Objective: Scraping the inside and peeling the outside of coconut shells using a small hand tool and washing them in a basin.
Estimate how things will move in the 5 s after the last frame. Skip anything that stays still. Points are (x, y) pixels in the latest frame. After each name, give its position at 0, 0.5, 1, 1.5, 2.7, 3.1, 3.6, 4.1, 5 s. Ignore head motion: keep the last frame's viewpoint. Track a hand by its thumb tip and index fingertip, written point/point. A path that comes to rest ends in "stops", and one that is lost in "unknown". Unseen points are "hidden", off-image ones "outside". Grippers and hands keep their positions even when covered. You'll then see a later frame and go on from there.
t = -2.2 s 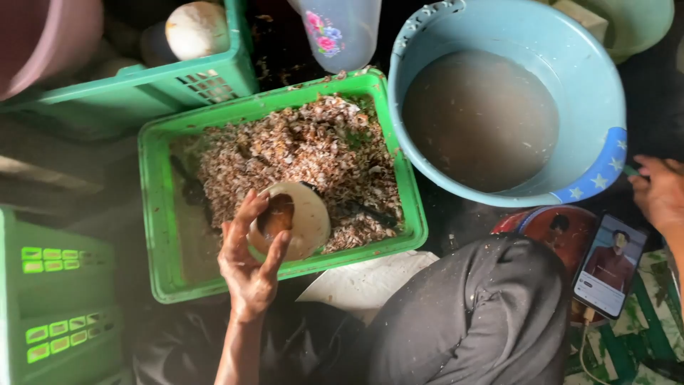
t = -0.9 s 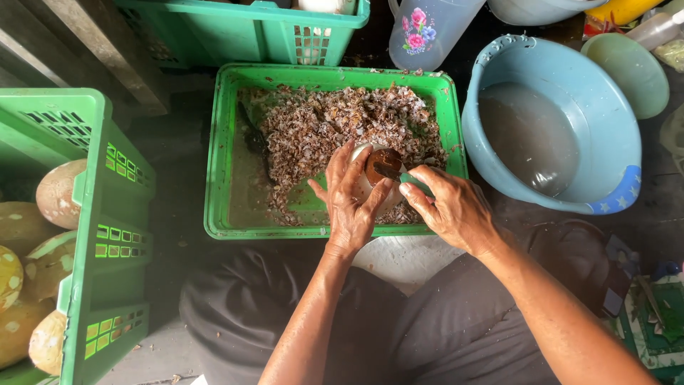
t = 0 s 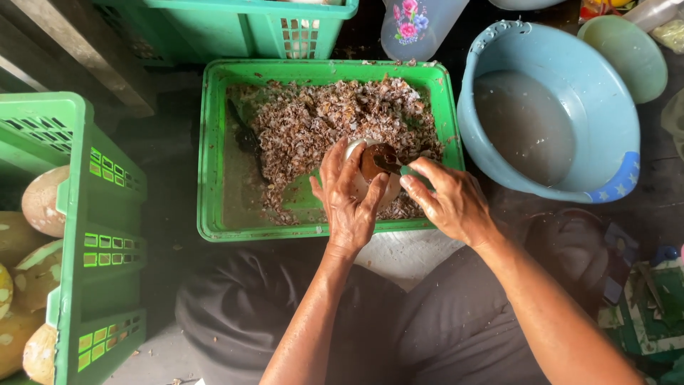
green-handled scraper: (405, 171) (513, 91) (678, 165) (652, 207) stops
black peeler: (419, 196) (419, 196) (419, 196) (419, 196) (427, 147) (382, 141) (360, 156) (363, 157) (374, 149)
left hand: (388, 175)/(366, 144) (390, 183)/(369, 147) (373, 184)/(351, 148) (378, 182)/(355, 151) (399, 179)/(370, 142) (407, 176)/(376, 140) (401, 176)/(378, 144) (406, 180)/(379, 152) (399, 178)/(377, 156)
right hand: (410, 176)/(408, 173) (514, 103)/(519, 88) (682, 152)/outside (643, 122)/(645, 112) (428, 152)/(420, 143) (401, 158)/(392, 145) (381, 160)/(376, 155) stops

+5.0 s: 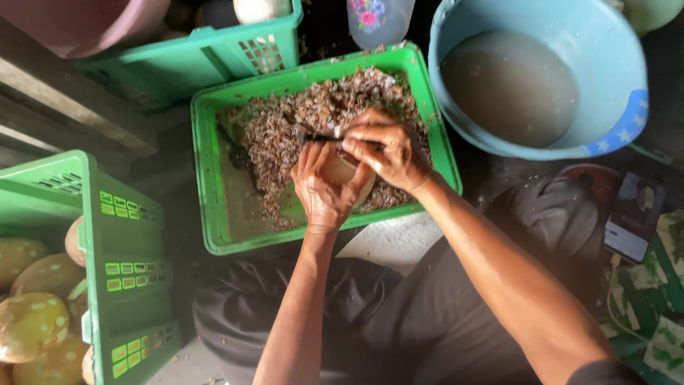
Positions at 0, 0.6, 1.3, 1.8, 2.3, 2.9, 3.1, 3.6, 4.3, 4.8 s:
black peeler: (340, 139) (340, 133) (344, 131) (357, 119) (358, 130) (340, 138) (331, 145) (339, 133) (356, 121) (350, 136)
left hand: (369, 164)/(345, 145) (372, 160)/(343, 138) (373, 155)/(340, 133) (366, 156)/(338, 136) (355, 159)/(336, 136) (370, 162)/(348, 170) (367, 160)/(348, 166) (365, 157)/(347, 148) (356, 156)/(337, 126) (368, 163)/(341, 138)
right hand: (344, 146)/(342, 143) (350, 139)/(347, 136) (348, 140)/(348, 134) (358, 130)/(360, 120) (364, 135)/(356, 134) (344, 148)/(340, 145) (341, 148)/(338, 145) (346, 137)/(343, 134) (357, 128)/(358, 129) (357, 141)/(354, 140)

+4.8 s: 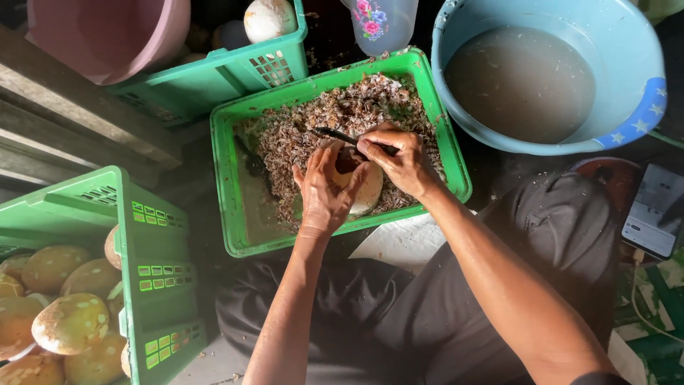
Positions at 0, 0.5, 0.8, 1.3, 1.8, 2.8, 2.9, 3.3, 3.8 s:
black peeler: (352, 140) (341, 155) (341, 148) (345, 138) (338, 145) (344, 144) (349, 136) stops
right hand: (360, 144)/(358, 143) (349, 156)/(344, 151) (346, 147)/(344, 145) (350, 140)/(349, 138) (343, 147)/(342, 143) (349, 151)/(347, 145) (359, 138)/(356, 134) (360, 139)/(355, 141) (357, 141)/(354, 143)

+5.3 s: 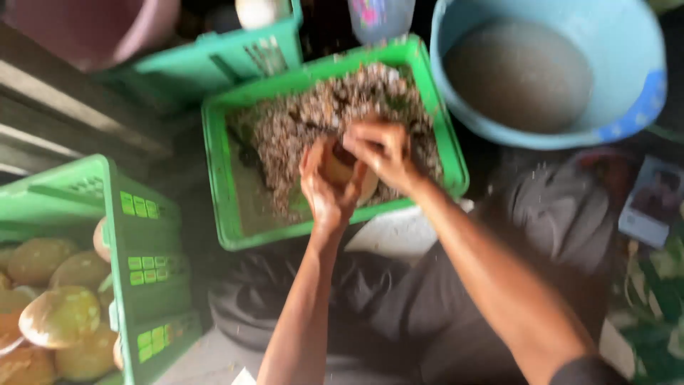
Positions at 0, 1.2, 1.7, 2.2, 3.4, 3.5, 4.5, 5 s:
black peeler: (347, 137) (358, 117) (355, 133) (352, 135) (330, 142) (324, 157) (349, 128) (348, 126)
left hand: (373, 161)/(343, 141) (360, 170)/(342, 137) (370, 166)/(331, 138) (367, 167)/(340, 135) (363, 164)/(343, 139) (361, 159)/(342, 137) (364, 159)/(341, 138) (366, 160)/(341, 140)
right hand: (344, 146)/(343, 138) (363, 121)/(358, 122) (360, 137)/(354, 135) (365, 142)/(359, 140) (339, 150)/(336, 149) (332, 154)/(331, 151) (354, 134)/(354, 128) (352, 129)/(351, 122)

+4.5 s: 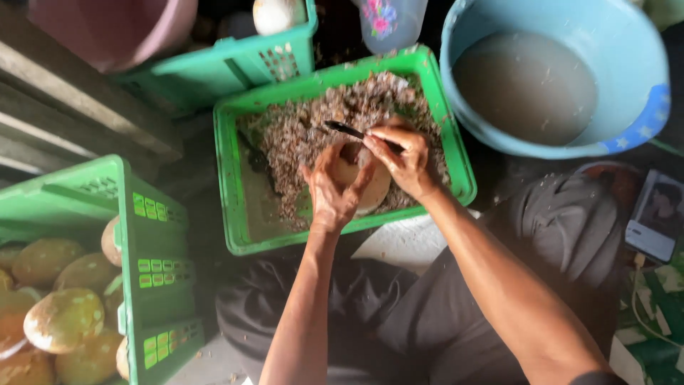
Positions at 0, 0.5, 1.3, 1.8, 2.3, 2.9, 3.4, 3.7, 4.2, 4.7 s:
black peeler: (360, 135) (359, 133) (346, 148) (354, 134) (363, 132) (370, 134) (360, 150) (362, 148) (364, 143) (350, 156)
right hand: (366, 141)/(365, 135) (364, 136)/(363, 129) (360, 146)/(356, 145) (362, 137)/(357, 140) (375, 140)/(369, 141) (381, 138)/(374, 140) (370, 152)/(367, 147) (370, 151)/(369, 151) (372, 149)/(370, 147) (362, 156)/(358, 156)

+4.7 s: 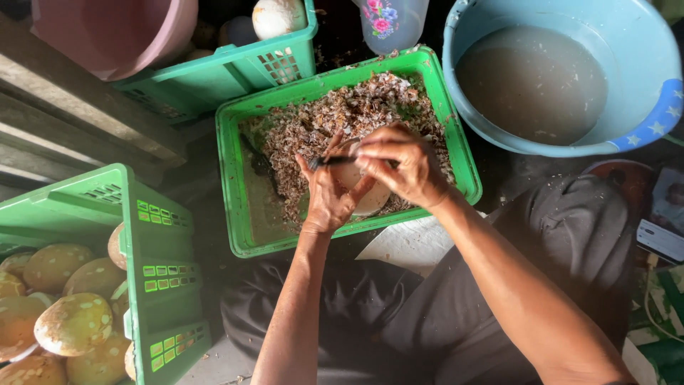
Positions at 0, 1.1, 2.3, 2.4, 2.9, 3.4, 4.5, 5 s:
black peeler: (348, 159) (356, 145) (353, 144) (360, 138) (364, 140) (373, 135) (360, 151) (350, 145)
right hand: (360, 160)/(356, 160) (363, 149)/(362, 147) (356, 149)/(357, 145) (365, 142)/(365, 139) (365, 143)/(362, 144) (373, 148)/(377, 145) (366, 156)/(363, 155) (357, 150)/(355, 152)

